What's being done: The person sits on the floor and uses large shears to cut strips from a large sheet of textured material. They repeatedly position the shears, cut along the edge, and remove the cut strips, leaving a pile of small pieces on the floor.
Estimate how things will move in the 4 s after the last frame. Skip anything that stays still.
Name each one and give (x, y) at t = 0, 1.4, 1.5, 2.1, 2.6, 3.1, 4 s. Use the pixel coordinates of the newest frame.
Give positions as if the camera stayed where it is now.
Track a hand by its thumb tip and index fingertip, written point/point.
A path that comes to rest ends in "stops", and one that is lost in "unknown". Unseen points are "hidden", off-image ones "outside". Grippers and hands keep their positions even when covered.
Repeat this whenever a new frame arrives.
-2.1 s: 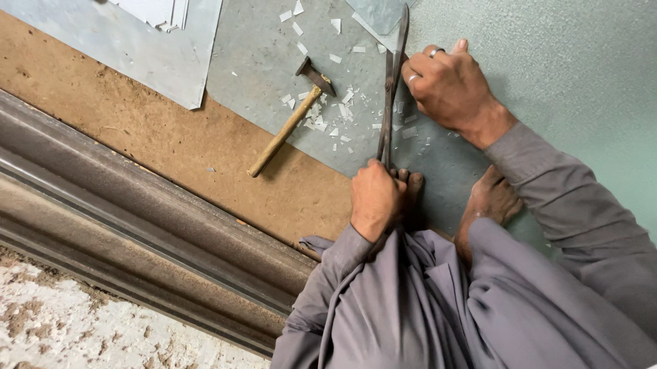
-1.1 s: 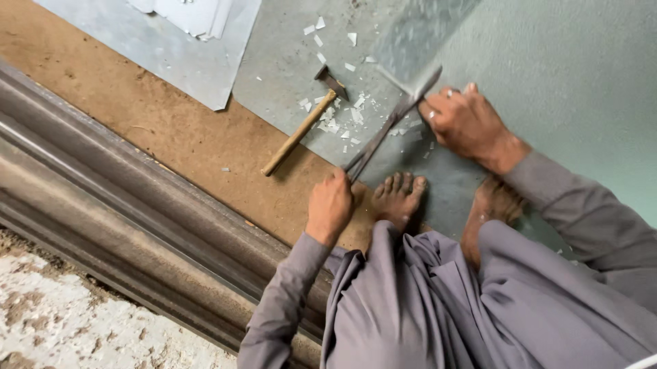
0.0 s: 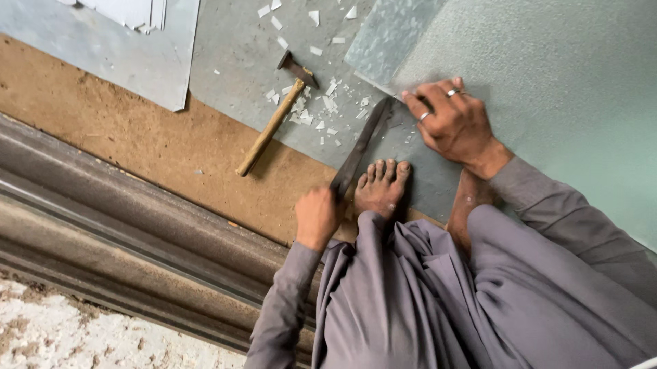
large dark metal shears: (361, 150) hidden hidden hidden (362, 162) (366, 176) (364, 166)
large textured metal sheet: (549, 87) (545, 83) (546, 83) (534, 87) (518, 93) (541, 101) (549, 95)
left hand: (350, 193)/(329, 193) (392, 100)/(396, 99) (393, 102)/(395, 100) (388, 94)/(392, 90) (321, 52)/(315, 31) (342, 230)/(338, 215) (364, 234)/(368, 215)
right hand: (420, 109)/(403, 95) (432, 110)/(415, 90) (433, 111)/(415, 90) (430, 116)/(409, 89) (431, 122)/(403, 77) (419, 125)/(386, 100) (420, 118)/(388, 104)

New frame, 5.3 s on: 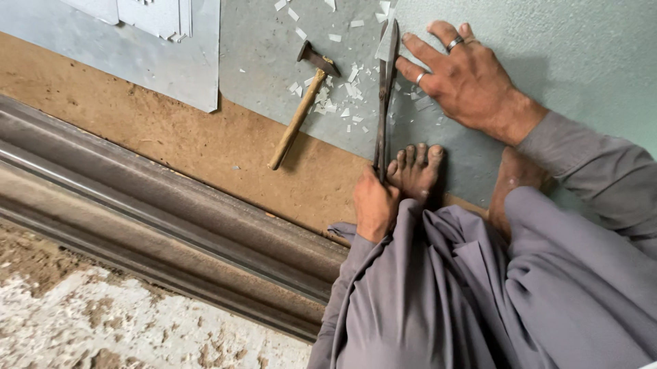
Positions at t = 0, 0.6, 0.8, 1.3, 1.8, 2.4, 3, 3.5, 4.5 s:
large dark metal shears: (384, 105) (389, 100) (387, 102) (390, 98) (368, 144) (331, 86) (338, 71) stops
large textured metal sheet: (549, 67) (545, 73) (547, 74) (545, 82) (535, 70) (527, 86) (514, 99) (508, 97) (511, 93)
left hand: (390, 184)/(377, 175) (389, 179)/(376, 174) (384, 183)/(371, 175) (387, 179)/(373, 177) (343, 215)/(338, 198) (249, 79)/(254, 69) (244, 47)/(255, 33) (258, 51)/(263, 32) (272, 29)/(250, 43)
right hand: (428, 75)/(402, 61) (434, 75)/(411, 60) (436, 79)/(417, 60) (439, 80)/(423, 62) (442, 84)/(423, 67) (437, 103)/(428, 88) stops

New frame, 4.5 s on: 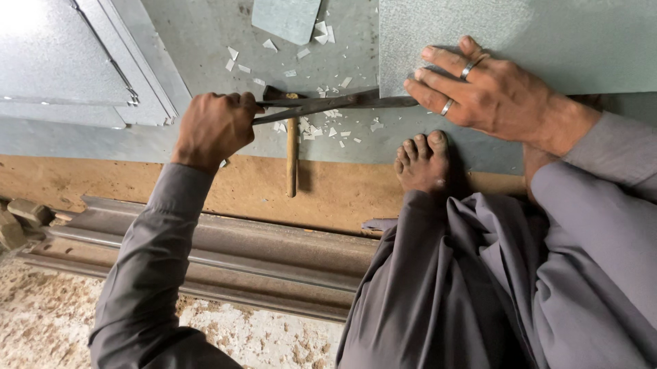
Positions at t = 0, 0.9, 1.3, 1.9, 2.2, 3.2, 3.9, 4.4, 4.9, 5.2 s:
large dark metal shears: (323, 105) (331, 160) (306, 209) stops
large textured metal sheet: (524, 41) (518, 34) (513, 29) (520, 26) (546, 9) outside outside outside outside (571, 6)
flat galvanized metal strip: (285, 17) (285, 17) (285, 17) (285, 17) (285, 17) (285, 17) (285, 17) (285, 17) outside outside
left hand: (249, 99)/(241, 117) (332, 215)/(314, 215) (369, 118)/(358, 105) (385, 99)/(389, 97) (383, 115)/(351, 89) (364, 82)/(355, 75) (386, 102)/(358, 83) (393, 111)/(373, 84) (314, 24)/outside (245, 25)/outside
right hand: (437, 92)/(412, 83) (437, 87)/(409, 85) (442, 83)/(399, 92) (443, 85)/(399, 92) (445, 84)/(400, 90) (498, 92)/(465, 70) (506, 88)/(474, 77) (441, 105)/(422, 116) (445, 91)/(440, 100) (450, 102)/(441, 115)

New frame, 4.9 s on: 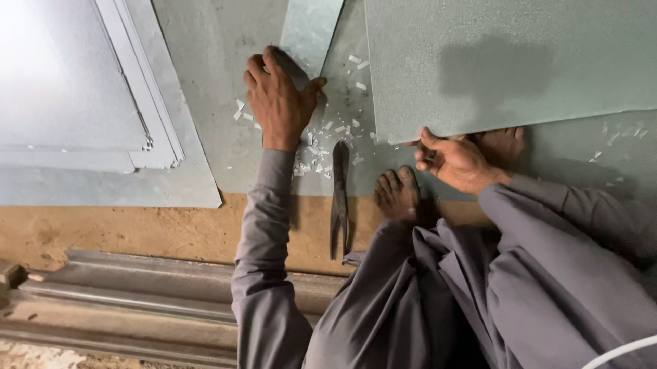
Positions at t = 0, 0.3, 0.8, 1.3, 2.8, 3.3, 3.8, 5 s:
large dark metal shears: (340, 197) (340, 197) (352, 175) (340, 183) (330, 100) (326, 105) (325, 106) (324, 92)
large textured metal sheet: (508, 64) (509, 70) (509, 72) (500, 76) (487, 77) (487, 73) (494, 72) (493, 68)
flat galvanized metal strip: (311, 33) (266, 37) (211, 66) stops
left hand: (322, 85)/(270, 55) (268, 87)/(227, 59) (352, 222)/(339, 206) (337, 235)/(344, 229) (283, 127)/(265, 129) (279, 126)/(265, 130) (278, 118)/(263, 131) (276, 115)/(262, 111)
right hand: (426, 132)/(423, 139) (431, 141)/(425, 152) (420, 153)/(419, 145) (412, 130)/(406, 124) (417, 119)/(389, 114) (426, 113)/(389, 113) (423, 118)/(390, 114) (430, 111)/(388, 114)

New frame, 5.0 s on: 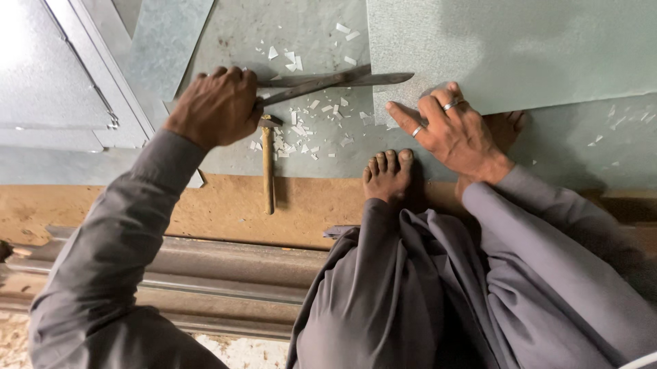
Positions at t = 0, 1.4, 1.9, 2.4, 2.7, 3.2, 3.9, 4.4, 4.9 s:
large dark metal shears: (313, 85) (315, 87) (315, 86) (314, 85) (314, 83) (311, 93) (321, 101) (322, 106) (368, 123)
left hand: (257, 99)/(240, 93) (262, 101)/(245, 105) (259, 96)/(240, 105) (261, 87)/(244, 98) (263, 90)/(251, 87) (263, 111)/(240, 110) (278, 120)/(257, 112) (282, 111)/(263, 122) (344, 179)/(328, 183)
right hand: (433, 101)/(385, 104) (424, 108)/(386, 104) (425, 107)/(386, 104) (426, 106)/(386, 102) (424, 109)/(387, 104) (422, 112)/(386, 105) (418, 111)/(383, 107) (408, 117)/(393, 108) (410, 121)/(401, 106)

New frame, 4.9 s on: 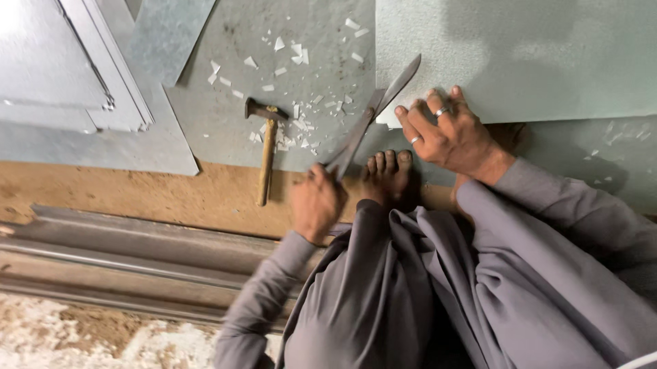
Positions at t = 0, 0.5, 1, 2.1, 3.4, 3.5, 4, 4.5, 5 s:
large dark metal shears: (365, 121) (380, 114) (380, 118) (380, 103) (373, 110) (367, 111) (339, 166) stops
wooden-handled hammer: (267, 153) (267, 153) (267, 153) (267, 153) (267, 153) (267, 153) (267, 153) (297, 157) (393, 123)
large textured metal sheet: (515, 59) (524, 41) (526, 46) (535, 29) (541, 7) (566, 15) stops
left hand: (337, 176)/(321, 179) (386, 184)/(374, 185) (388, 173)/(382, 183) (391, 162)/(381, 166) (386, 159)/(368, 166) (373, 171)/(355, 172) (333, 198)/(316, 203) (303, 176)/(296, 177) (381, 145)/(372, 154)
right hand: (409, 124)/(401, 108) (401, 114)/(396, 98) (400, 116)/(395, 100) (401, 109)/(404, 95) (392, 110)/(389, 107) (401, 127)/(405, 122) (404, 114)/(402, 105) (409, 98)/(410, 67) (406, 86)/(444, 8)

